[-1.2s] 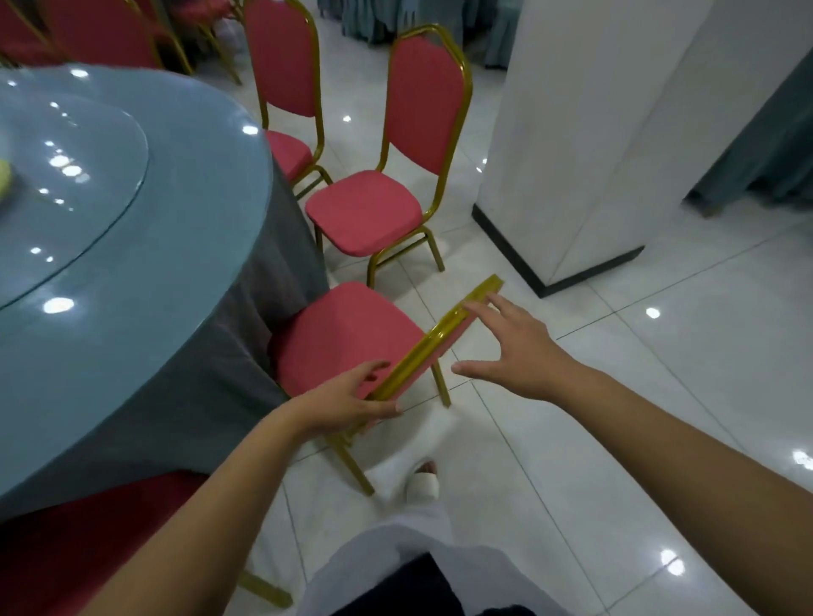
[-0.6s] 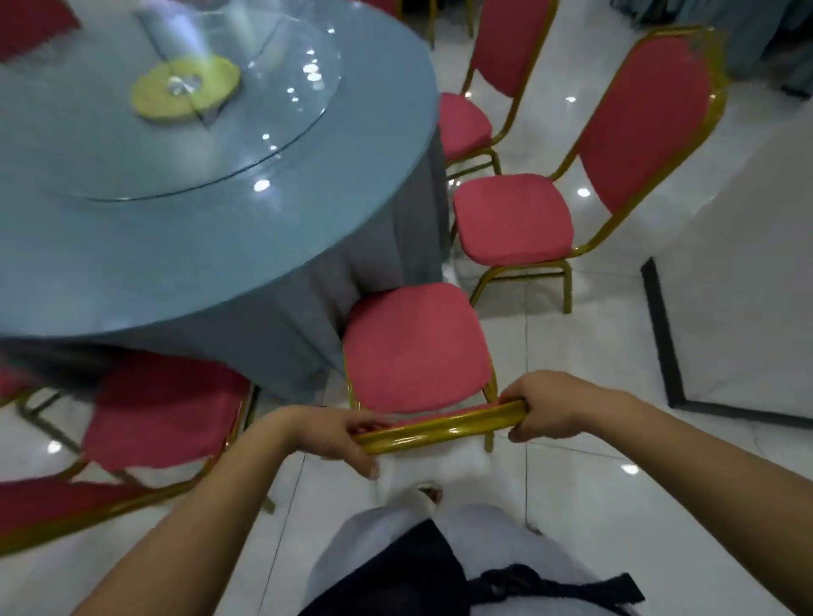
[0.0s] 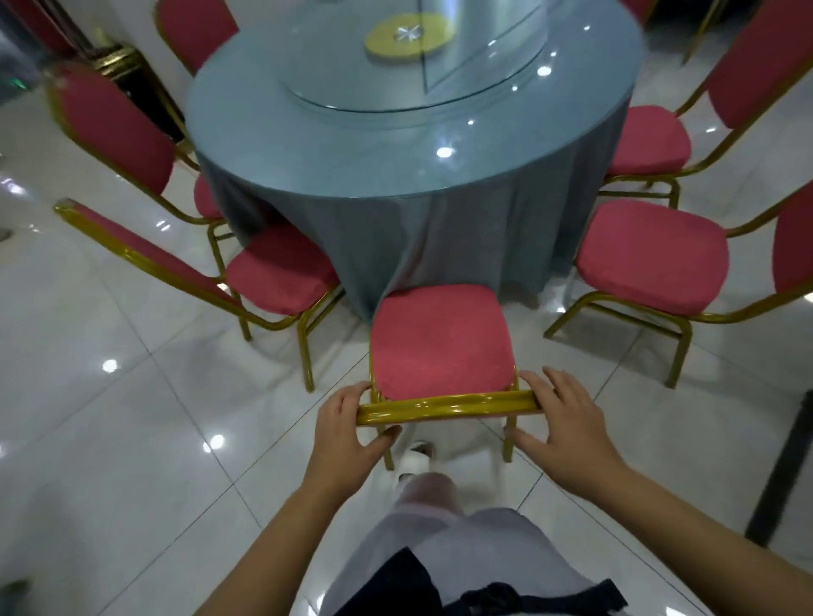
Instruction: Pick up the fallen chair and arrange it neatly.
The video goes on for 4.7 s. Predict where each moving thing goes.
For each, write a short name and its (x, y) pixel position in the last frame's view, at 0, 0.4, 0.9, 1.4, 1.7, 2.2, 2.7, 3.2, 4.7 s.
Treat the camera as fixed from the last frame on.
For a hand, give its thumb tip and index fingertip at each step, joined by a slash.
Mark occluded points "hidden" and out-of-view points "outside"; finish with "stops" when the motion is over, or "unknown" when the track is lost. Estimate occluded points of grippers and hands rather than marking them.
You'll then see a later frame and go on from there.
red padded chair with gold frame: (443, 368) (441, 348) (449, 303) (435, 310) stops
red padded chair with gold frame: (689, 263) (689, 263) (689, 263) (689, 263) (689, 263) (689, 263) (690, 256) (691, 264) (603, 252)
left hand: (399, 428)/(380, 385) (387, 392)/(366, 349) (409, 308)/(395, 274) (535, 257)/(531, 232) (690, 291)/(693, 260) outside outside outside (791, 200)/(790, 185)
right hand: (504, 424)/(520, 371) (470, 395)/(517, 337) (492, 310)/(520, 245) (584, 301)/(612, 253) (751, 304)/(787, 253) outside outside outside outside

